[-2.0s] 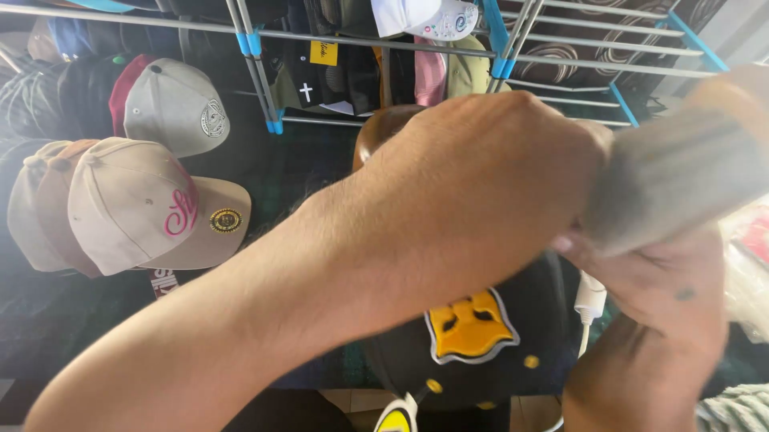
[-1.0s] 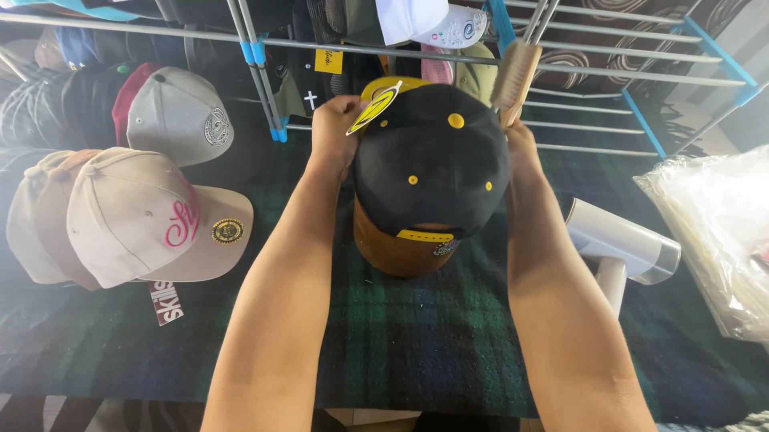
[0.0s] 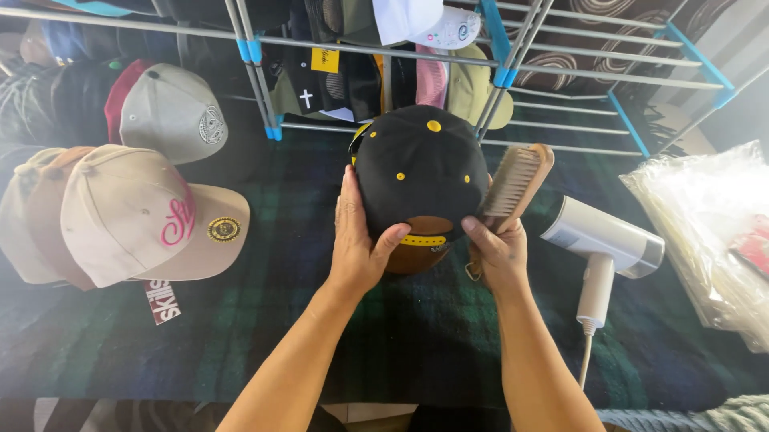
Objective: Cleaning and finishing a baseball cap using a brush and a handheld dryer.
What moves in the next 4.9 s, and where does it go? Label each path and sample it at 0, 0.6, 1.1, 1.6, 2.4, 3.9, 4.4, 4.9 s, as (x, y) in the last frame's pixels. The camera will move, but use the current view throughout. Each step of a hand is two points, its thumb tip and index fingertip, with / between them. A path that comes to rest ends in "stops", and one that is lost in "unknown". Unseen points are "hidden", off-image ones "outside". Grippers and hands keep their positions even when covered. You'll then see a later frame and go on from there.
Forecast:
wooden brush: (507, 202) (523, 176) (427, 224) (426, 201) (411, 137) (350, 142) (389, 145) (372, 213)
left hand: (410, 227)/(353, 171) (412, 233)/(348, 183) (431, 284)/(427, 245) (432, 283)/(435, 246) (437, 292)/(445, 258) (334, 165)/(331, 138) (378, 180)/(360, 142) (389, 255)/(364, 219)
right hand: (474, 203)/(483, 194) (516, 209)/(529, 190) (473, 236)/(467, 188) (467, 233)/(462, 179) (442, 186)/(438, 167) (473, 172)/(465, 153) (471, 176)/(467, 155) (473, 179)/(468, 158)

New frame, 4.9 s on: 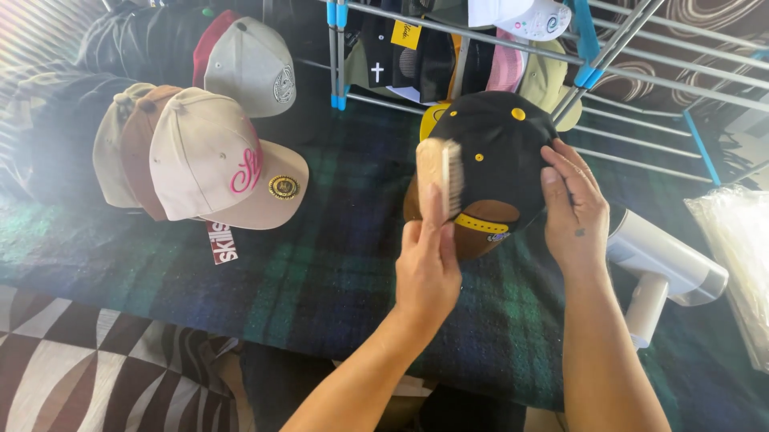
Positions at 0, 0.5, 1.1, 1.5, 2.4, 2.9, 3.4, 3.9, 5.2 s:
wooden brush: (437, 190) (402, 219) (491, 97) (391, 186) (534, 169) (589, 195) (560, 226) (565, 186) (564, 132)
left hand: (446, 234)/(429, 194) (422, 254)/(398, 218) (463, 136)/(492, 102) (384, 192)/(381, 172) (462, 233)/(447, 193) (450, 202)/(434, 160) (447, 203)/(432, 164) (443, 206)/(428, 167) (437, 212)/(424, 174)
right hand: (547, 172)/(545, 150) (549, 171)/(545, 150) (547, 173)/(546, 149) (548, 172)/(548, 149) (527, 241)/(547, 194) (607, 221)/(602, 206) (555, 253)/(548, 242) (571, 244)/(592, 213) (580, 156)/(577, 142)

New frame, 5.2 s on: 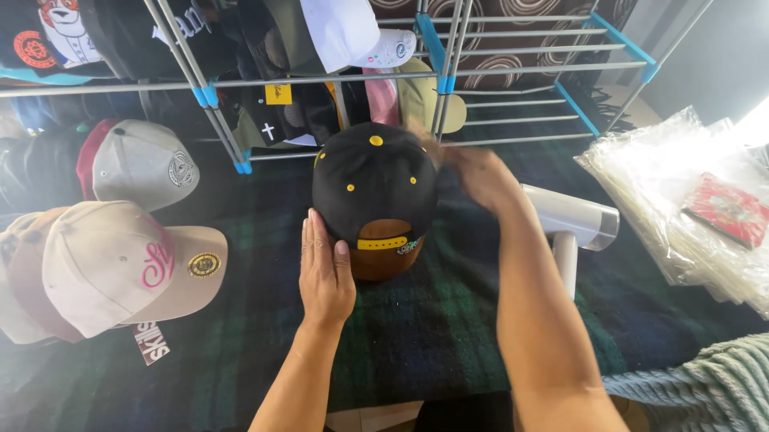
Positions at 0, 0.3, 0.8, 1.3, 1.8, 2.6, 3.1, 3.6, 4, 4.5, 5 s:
wooden brush: (427, 142) (456, 132) (441, 185) (450, 238) (451, 178) (442, 167) (452, 196) (461, 216) (461, 198) (453, 178) (472, 180)
left hand: (340, 246)/(317, 217) (342, 245)/(318, 215) (343, 248)/(318, 219) (340, 246)/(316, 218) (338, 218)/(309, 187) (339, 230)/(314, 199) stops
right hand: (445, 158)/(442, 146) (472, 155)/(470, 144) (462, 224)/(468, 198) (455, 260)/(464, 235) (456, 226)/(460, 203) (457, 157)/(450, 155) (465, 202)/(459, 195) (462, 253)/(470, 229) (465, 239)/(473, 216) (467, 195)/(466, 183) (473, 227)/(482, 201)

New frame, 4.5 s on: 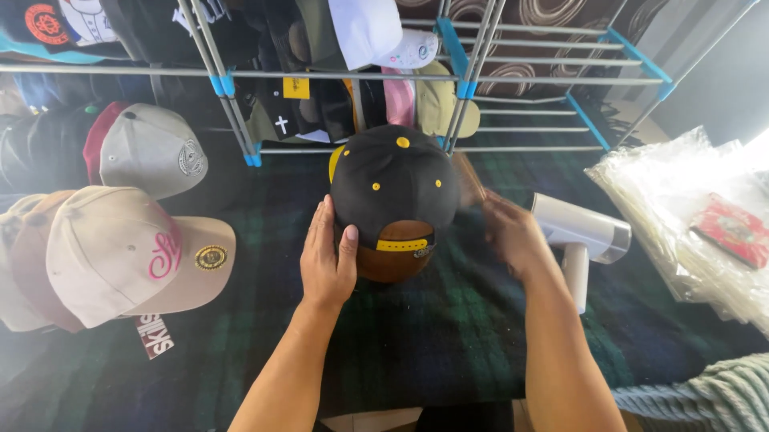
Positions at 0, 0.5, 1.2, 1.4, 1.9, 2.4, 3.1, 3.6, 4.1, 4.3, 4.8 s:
wooden brush: (471, 184) (493, 187) (440, 151) (437, 147) (471, 128) (483, 174) (493, 212) (349, 251) (292, 219) (378, 216) (347, 200)
left hand: (353, 231)/(330, 201) (352, 231)/(330, 201) (353, 234)/(330, 203) (355, 233)/(332, 203) (354, 232)/(331, 203) (354, 233)/(332, 203) (347, 232)/(329, 203) (281, 223)/(295, 213) (313, 260)/(292, 228) (383, 251)/(347, 217) (350, 236)/(324, 210)
right hand: (485, 202)/(483, 190) (492, 235)/(500, 209) (477, 184)/(469, 167) (476, 187)/(466, 157) (495, 150)/(486, 143) (493, 216)/(493, 196) (496, 252)/(503, 232) (400, 283)/(400, 263) (402, 295)/(399, 277) (477, 183)/(471, 176) (453, 176)/(452, 159)

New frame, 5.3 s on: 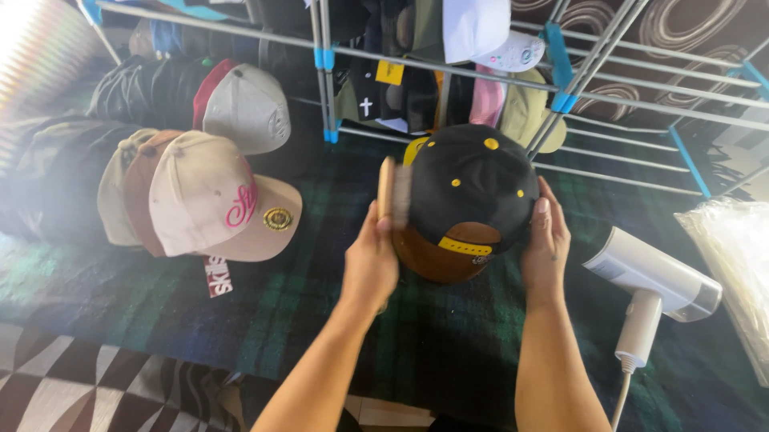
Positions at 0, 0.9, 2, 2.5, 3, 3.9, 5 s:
wooden brush: (390, 204) (484, 136) (373, 212) (407, 216) (471, 149) (391, 176) (510, 176)
left hand: (389, 220)/(377, 200) (459, 143)/(453, 130) (371, 228)/(359, 214) (406, 252)/(383, 221) (453, 182)/(436, 144) (432, 206)/(397, 179) (488, 203)/(479, 163)

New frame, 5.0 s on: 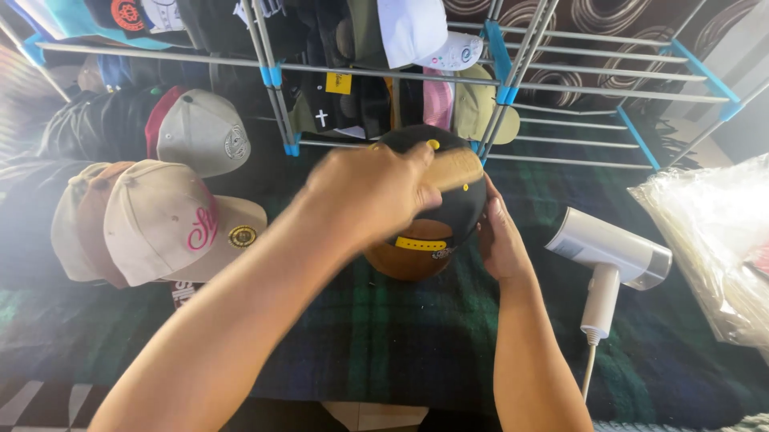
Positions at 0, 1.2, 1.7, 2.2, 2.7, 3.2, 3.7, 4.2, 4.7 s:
wooden brush: (447, 172) (471, 175) (493, 231) (526, 205) (493, 212) (516, 197) (376, 246) (540, 285) (542, 294)
left hand: (427, 200)/(418, 162) (376, 196)/(364, 169) (360, 200)/(357, 171) (360, 206)/(355, 179) (361, 207)/(357, 181) (354, 206)/(355, 185) (246, 207)/(258, 182) (291, 197)/(293, 181) (302, 196)/(299, 182)
right hand: (498, 197)/(484, 169) (474, 250)/(485, 204) (504, 248)/(507, 230) (519, 245)/(524, 228) (504, 208)/(495, 209) (511, 247)/(521, 216) (404, 278)/(407, 265) (544, 293)/(548, 284) (596, 290)/(610, 295)

